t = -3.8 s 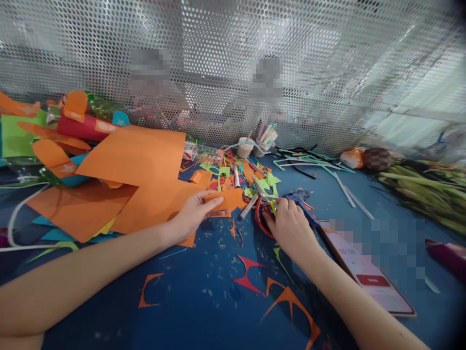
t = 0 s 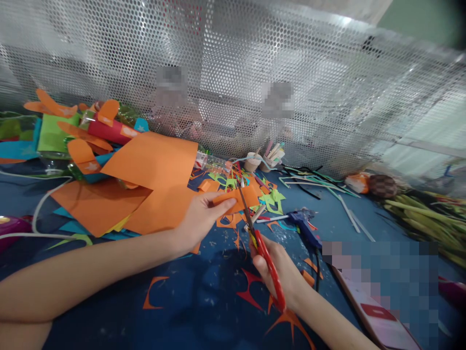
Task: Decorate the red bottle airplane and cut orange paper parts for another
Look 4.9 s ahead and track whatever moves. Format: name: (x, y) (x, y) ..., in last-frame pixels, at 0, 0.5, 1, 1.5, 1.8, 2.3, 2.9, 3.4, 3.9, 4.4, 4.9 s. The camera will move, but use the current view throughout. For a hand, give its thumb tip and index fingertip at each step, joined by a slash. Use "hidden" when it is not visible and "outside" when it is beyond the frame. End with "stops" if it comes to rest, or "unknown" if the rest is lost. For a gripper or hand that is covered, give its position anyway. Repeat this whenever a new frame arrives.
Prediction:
orange paper strip: (236, 200) (229, 200) (229, 214) (236, 240) (240, 232) (243, 244) stops
red and yellow scissors: (257, 237) (256, 233) (266, 214) (270, 216) stops
left hand: (237, 201)/(240, 200) (234, 199)/(236, 197) (238, 216)/(238, 207) (241, 242)/(244, 235) (234, 225)/(243, 221) (243, 257)/(241, 247) (241, 249)/(238, 248) (239, 246)/(241, 251) (240, 249)/(239, 251) stops
right hand: (253, 257)/(253, 259) (247, 244)/(259, 258) (270, 223)/(276, 223) (247, 242)/(244, 239) (256, 235)/(248, 230) (256, 239)/(245, 238) (247, 248)/(248, 251) (249, 247)/(249, 251) (251, 248)/(247, 252) (249, 248)/(245, 251) (250, 250)/(247, 255)

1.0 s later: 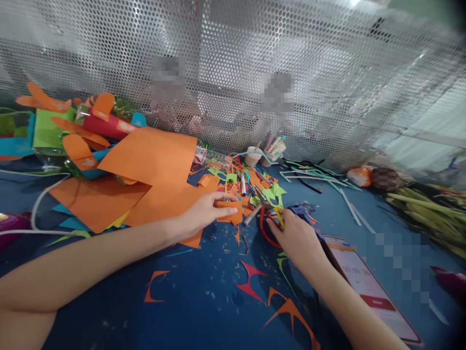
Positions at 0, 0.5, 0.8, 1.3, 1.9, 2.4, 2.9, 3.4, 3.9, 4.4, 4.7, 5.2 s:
orange paper strip: (229, 209) (236, 234) (240, 226) (243, 238) stops
left hand: (238, 210)/(238, 202) (241, 236)/(244, 229) (234, 220)/(243, 216) (243, 251)/(241, 242) (241, 243)/(238, 242) (239, 240)/(241, 245) (240, 243)/(239, 245) (240, 243)/(238, 245) (241, 243)/(239, 244) (241, 240)/(239, 242) (243, 241)/(237, 242) (239, 238)/(238, 236)
right hand: (271, 217)/(277, 217) (247, 236)/(244, 233) (256, 229)/(248, 224) (256, 233)/(246, 232) (247, 242)/(248, 245) (249, 241)/(249, 245) (252, 242)/(247, 246) (250, 242)/(246, 245) (251, 244)/(247, 249) (250, 243)/(246, 247) (250, 242)/(249, 249) (252, 240)/(251, 246)

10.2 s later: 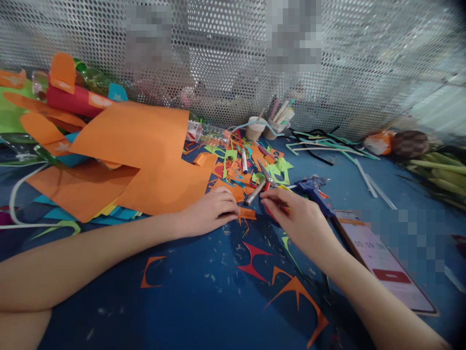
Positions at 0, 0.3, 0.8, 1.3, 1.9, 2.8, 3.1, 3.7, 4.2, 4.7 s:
right hand: (265, 203)/(258, 201) (253, 216)/(249, 220) (254, 216)/(251, 221) (253, 218)/(246, 221) (254, 215)/(247, 218) (252, 221)/(245, 223) (252, 220)/(246, 222) (253, 220)/(246, 222) (252, 219)/(244, 212) (250, 218)/(244, 217)

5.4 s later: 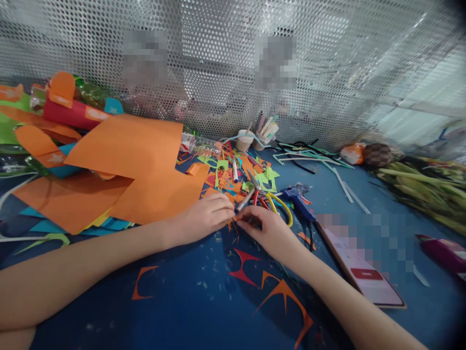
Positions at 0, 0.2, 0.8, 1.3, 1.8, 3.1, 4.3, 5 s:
orange paper strip: (235, 219) (234, 211) (234, 213) (232, 209) (230, 208) (225, 196) (219, 190) (221, 192)
blue hot glue gun: (299, 205) (299, 205) (299, 205) (299, 205) (293, 196) (286, 180) (259, 207) (257, 207)
left hand: (232, 220)/(236, 219) (235, 212)/(232, 204) (237, 211)/(234, 216) (232, 206)/(230, 209) (232, 205)/(228, 210) (225, 193)/(222, 195) (221, 188)/(219, 192) (222, 192)/(221, 195)
right hand: (240, 221)/(238, 220) (239, 217)/(238, 216) (237, 217)/(236, 217) (252, 208)/(253, 204) (292, 204)/(288, 198) (277, 184)/(274, 186) (242, 210)/(243, 225) (241, 211)/(240, 222)

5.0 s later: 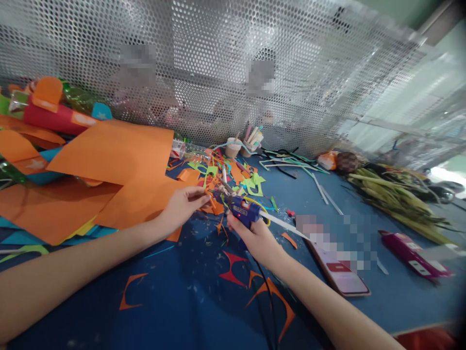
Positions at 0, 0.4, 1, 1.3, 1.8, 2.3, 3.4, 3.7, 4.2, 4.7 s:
orange paper strip: (211, 197) (210, 196) (207, 188) (207, 188) (208, 188) (205, 185) (214, 198) (222, 208) stops
blue hot glue gun: (244, 210) (243, 211) (242, 212) (243, 212) (244, 212) (244, 212) (260, 209) (268, 210) stops
left hand: (212, 197)/(210, 199) (211, 196)/(209, 197) (208, 189)/(206, 193) (209, 190)/(208, 194) (210, 189)/(208, 194) (206, 186)/(206, 192) (214, 196)/(213, 199) (222, 208)/(222, 213) (224, 211)/(223, 215) (225, 211)/(223, 210)

